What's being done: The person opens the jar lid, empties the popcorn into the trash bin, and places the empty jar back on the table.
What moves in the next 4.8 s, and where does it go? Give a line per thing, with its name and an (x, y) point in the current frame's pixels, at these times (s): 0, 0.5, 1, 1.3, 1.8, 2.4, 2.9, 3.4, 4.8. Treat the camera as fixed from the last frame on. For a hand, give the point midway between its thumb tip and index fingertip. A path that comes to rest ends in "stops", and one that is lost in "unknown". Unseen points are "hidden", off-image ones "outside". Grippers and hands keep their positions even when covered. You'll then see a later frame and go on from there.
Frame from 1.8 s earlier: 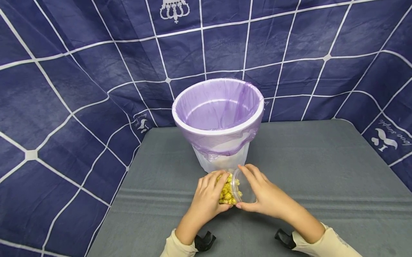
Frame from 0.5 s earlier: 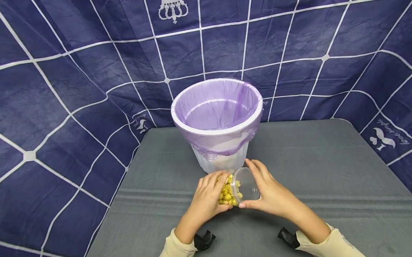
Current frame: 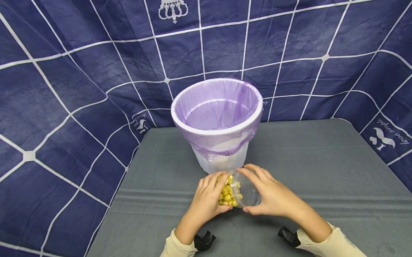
clear plastic jar: (229, 189) (231, 188) (230, 188) (229, 188) (229, 188) (229, 189) (226, 189) (219, 185) (171, 106)
clear round plastic lid: (247, 188) (268, 177) (279, 177) (280, 179) (284, 180) stops
yellow popcorn: (229, 192) (228, 191) (227, 191) (227, 191) (227, 191) (227, 191) (224, 191) (215, 187) (168, 112)
left hand: (229, 195) (227, 193) (226, 193) (226, 193) (226, 193) (225, 194) (222, 194) (212, 190) (162, 109)
right hand: (240, 191) (261, 176) (273, 176) (275, 179) (274, 153) (270, 104) (256, 97) stops

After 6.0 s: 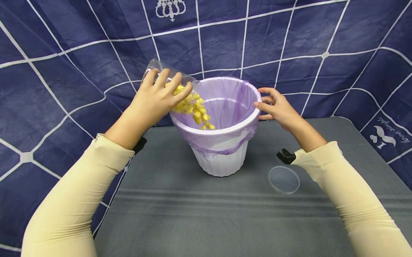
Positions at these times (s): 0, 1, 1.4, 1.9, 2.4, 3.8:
clear plastic jar: (171, 86) (173, 82) (164, 87) (160, 91) (150, 109) (214, 187)
left hand: (177, 82) (181, 89) (167, 91) (151, 95) (140, 108) (203, 191)

